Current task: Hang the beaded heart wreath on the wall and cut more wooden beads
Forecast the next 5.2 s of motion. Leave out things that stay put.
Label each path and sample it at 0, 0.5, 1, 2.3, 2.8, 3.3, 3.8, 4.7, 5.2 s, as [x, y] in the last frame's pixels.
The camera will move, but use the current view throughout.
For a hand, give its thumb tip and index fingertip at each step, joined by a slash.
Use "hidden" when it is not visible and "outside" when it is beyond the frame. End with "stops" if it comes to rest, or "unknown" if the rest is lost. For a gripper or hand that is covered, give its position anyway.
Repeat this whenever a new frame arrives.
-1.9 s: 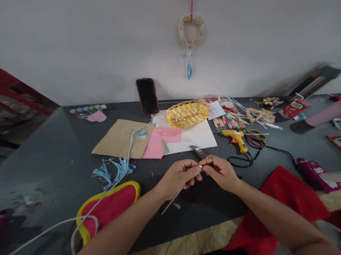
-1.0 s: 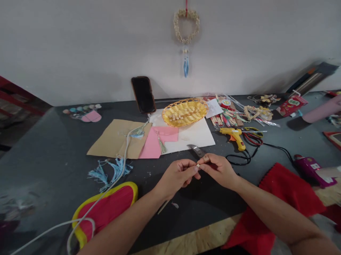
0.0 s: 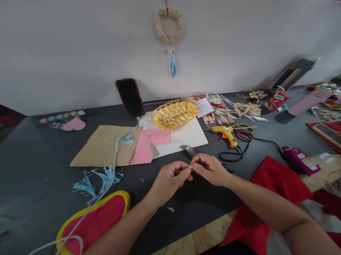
right hand: [192, 166]/[191, 168] [192, 169]/[192, 172] [192, 166]/[195, 170] [191, 165]/[193, 168] [195, 159]/[192, 165] [216, 199]/[210, 201] [197, 173]/[196, 176] [198, 167]/[196, 168] [201, 170]/[197, 171]

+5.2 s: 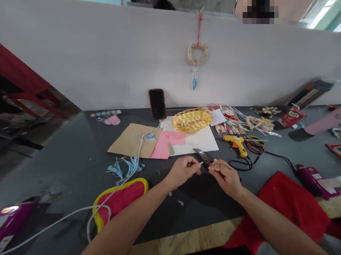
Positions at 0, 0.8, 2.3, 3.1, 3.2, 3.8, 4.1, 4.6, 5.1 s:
right hand: [212, 171]/[208, 171] [210, 162]/[209, 162] [206, 165]/[205, 164] stops

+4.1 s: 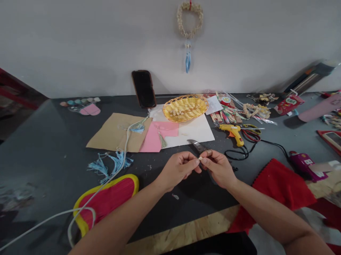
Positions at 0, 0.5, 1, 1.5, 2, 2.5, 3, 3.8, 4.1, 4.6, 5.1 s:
thin wooden stick: [199, 159] [199, 160] [199, 160] [199, 160] [188, 150] [171, 170] [165, 180] stops
red-handled pruning shears: [199, 147] [199, 147] [199, 147] [199, 147] [199, 147] [205, 153] [209, 141] [211, 136] [212, 136] [216, 137] [214, 139]
left hand: [202, 160]/[196, 165] [201, 160]/[197, 166] [200, 161]/[197, 166] [200, 161]/[197, 166] [192, 150]/[187, 157] [191, 148]/[185, 154] [189, 146]/[184, 152] [187, 144]/[181, 152] [187, 144]/[181, 151] [184, 142]/[179, 150] [180, 140]/[177, 146]
right hand: [201, 160]/[200, 158] [201, 160]/[201, 159] [201, 160]/[200, 159] [200, 160]/[200, 159] [199, 165]/[195, 166] [208, 162]/[209, 160] [210, 152]/[211, 148] [212, 155]/[212, 148] [213, 154]/[213, 147] [209, 159]/[212, 151] [211, 155]/[210, 147]

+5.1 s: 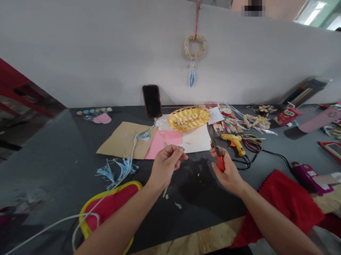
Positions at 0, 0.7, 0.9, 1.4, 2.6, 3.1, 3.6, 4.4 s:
thin wooden stick: [168, 186] [186, 153] [186, 151] [187, 150] [187, 153] [189, 154] [190, 153] [189, 151]
red-handled pruning shears: [216, 148] [202, 159] [201, 160] [201, 163] stops
left hand: [185, 148]/[182, 154] [185, 150]/[183, 155] [185, 151]/[185, 155] [187, 154]/[188, 156] [188, 156]/[189, 160] [192, 156]/[189, 159] [192, 154]/[189, 158] [189, 154]/[189, 155]
right hand: [214, 163]/[212, 155] [212, 172]/[203, 167] [212, 173]/[202, 168] [212, 174]/[202, 170] [211, 177]/[198, 160] [212, 176]/[198, 159] [210, 175]/[198, 158] [210, 175]/[199, 158]

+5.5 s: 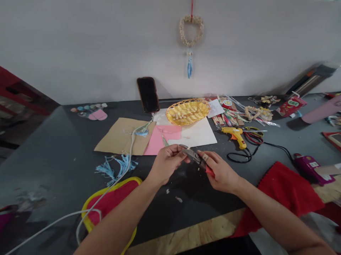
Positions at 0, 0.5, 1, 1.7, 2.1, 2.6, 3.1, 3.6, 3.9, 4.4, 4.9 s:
thin wooden stick: [188, 148] [188, 149] [189, 149] [188, 150] [188, 148] [188, 151] [185, 147] [188, 151] [188, 150] [186, 151] [163, 163]
red-handled pruning shears: [201, 161] [201, 162] [202, 162] [202, 162] [201, 161] [202, 162] [203, 160] [202, 163] [201, 163] [204, 157] [212, 144]
left hand: [191, 152]/[188, 153] [191, 153]/[188, 155] [192, 154]/[187, 156] [192, 153]/[188, 155] [190, 152]/[188, 153] [191, 155]/[185, 158] [189, 151]/[189, 152] [188, 157]/[189, 157] [190, 155]/[190, 156] [190, 150]/[187, 155] [166, 132]/[163, 135]
right hand: [208, 171]/[196, 153] [208, 171]/[196, 153] [209, 172]/[196, 153] [210, 171]/[197, 152] [209, 171]/[197, 153] [210, 170]/[197, 154] [211, 170]/[198, 153] [210, 170]/[197, 154] [209, 172]/[196, 154] [211, 163]/[200, 150] [212, 151]/[213, 140]

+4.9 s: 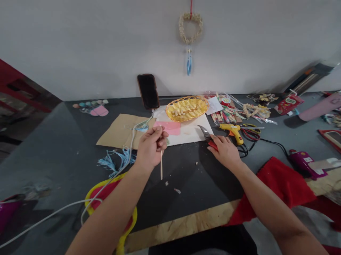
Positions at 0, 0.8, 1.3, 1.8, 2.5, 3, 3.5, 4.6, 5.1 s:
thin wooden stick: [161, 156] [164, 181] [165, 180] [167, 179] [173, 177] [177, 176] stops
brown sandpaper sheet: [125, 132] [125, 132] [125, 132] [125, 132] [125, 132] [125, 132] [125, 132] hidden [85, 94]
left hand: [165, 127]/[162, 129] [180, 152]/[181, 155] [181, 154]/[181, 156] [182, 153]/[183, 157] [188, 160]/[191, 154] [138, 131]/[135, 124] [139, 129]/[139, 130] unknown
right hand: [209, 147]/[210, 136] [164, 127]/[163, 126] [177, 131]/[174, 130] [197, 158]/[192, 157] [202, 159]/[197, 160] [199, 164]/[199, 167] [201, 161]/[202, 165] stops

